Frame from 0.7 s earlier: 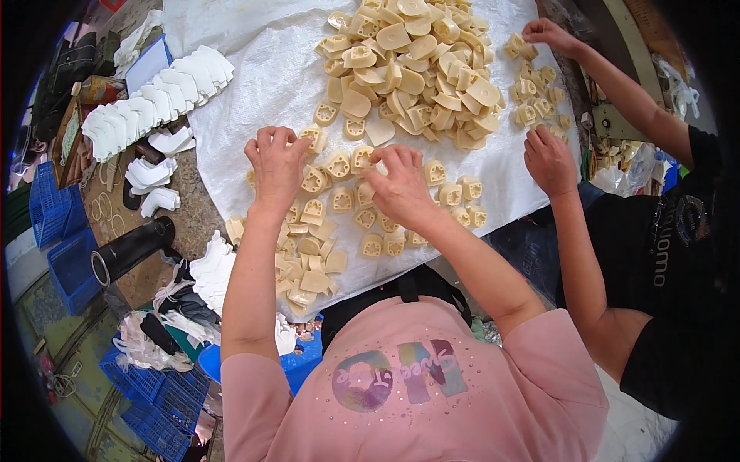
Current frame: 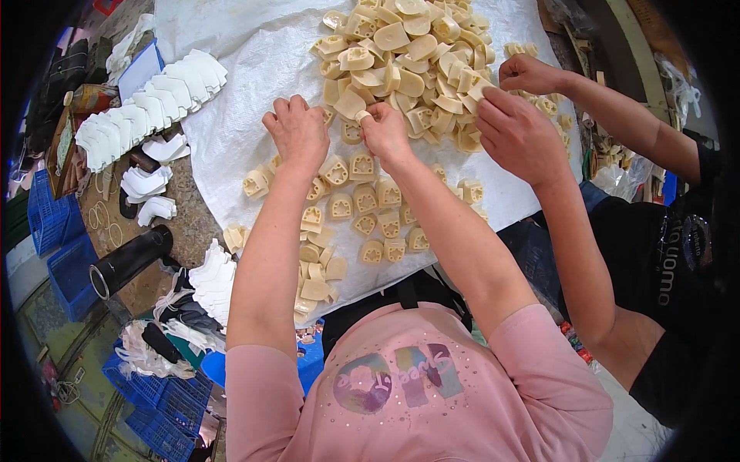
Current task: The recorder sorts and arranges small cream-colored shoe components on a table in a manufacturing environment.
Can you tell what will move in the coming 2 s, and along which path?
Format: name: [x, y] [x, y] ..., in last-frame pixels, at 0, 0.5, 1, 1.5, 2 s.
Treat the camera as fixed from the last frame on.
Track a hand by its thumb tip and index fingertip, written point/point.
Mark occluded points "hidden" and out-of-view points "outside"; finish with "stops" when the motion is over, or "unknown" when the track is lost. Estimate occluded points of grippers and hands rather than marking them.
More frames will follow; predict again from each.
cream plastic heel piece: [350, 105] [373, 131] [363, 197] stops
cream plastic heel piece: [325, 114] [318, 128] [310, 145] stops
left hand: [320, 127]/[320, 116] [319, 120]/[320, 118] [313, 196]/[308, 191] [332, 222]/[331, 213] [390, 102]/[375, 86]
right hand: [358, 117]/[360, 117] [391, 143]/[392, 132] [374, 221]/[366, 211] [443, 175]/[444, 156] [444, 152]/[451, 131]

